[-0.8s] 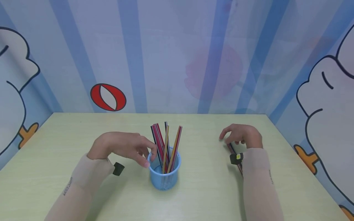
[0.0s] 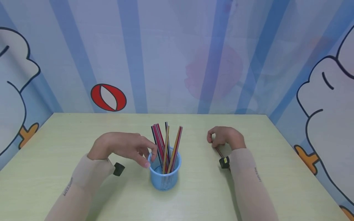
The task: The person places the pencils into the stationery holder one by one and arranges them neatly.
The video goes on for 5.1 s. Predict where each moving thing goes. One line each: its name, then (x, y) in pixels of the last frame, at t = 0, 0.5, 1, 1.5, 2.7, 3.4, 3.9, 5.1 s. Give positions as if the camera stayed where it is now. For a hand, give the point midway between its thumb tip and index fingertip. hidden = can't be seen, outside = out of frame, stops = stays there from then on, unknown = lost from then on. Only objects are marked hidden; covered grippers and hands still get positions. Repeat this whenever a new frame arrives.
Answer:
red striped pencil: (225, 162) (222, 161) (218, 158) (211, 155) (195, 140) (184, 143) (177, 152) (176, 153)
right hand: (210, 142) (203, 142) (199, 136) (196, 128) (207, 113) (198, 116) (186, 125) (182, 128)

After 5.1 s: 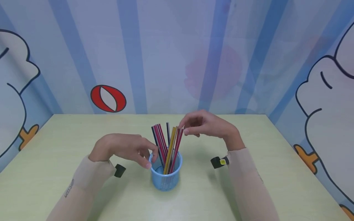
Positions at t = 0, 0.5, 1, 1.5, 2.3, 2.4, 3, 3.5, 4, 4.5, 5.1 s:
dark blue striped pencil: (235, 152) (235, 152) (235, 152) (235, 152) (235, 152) (235, 152) (239, 162) (224, 162) (212, 164) (210, 161) (208, 159)
right hand: (182, 129) (192, 125) (204, 128) (214, 131) (224, 141) (225, 141) (223, 143) (208, 142) (193, 143) (191, 137) (195, 130)

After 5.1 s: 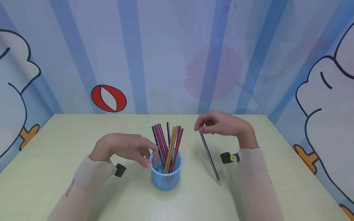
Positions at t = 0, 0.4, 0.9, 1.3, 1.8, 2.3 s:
dark blue striped pencil: (210, 157) (203, 151) (198, 138) (188, 127) (179, 145) (173, 154)
right hand: (196, 130) (202, 121) (210, 109) (207, 104) (188, 117) (178, 129)

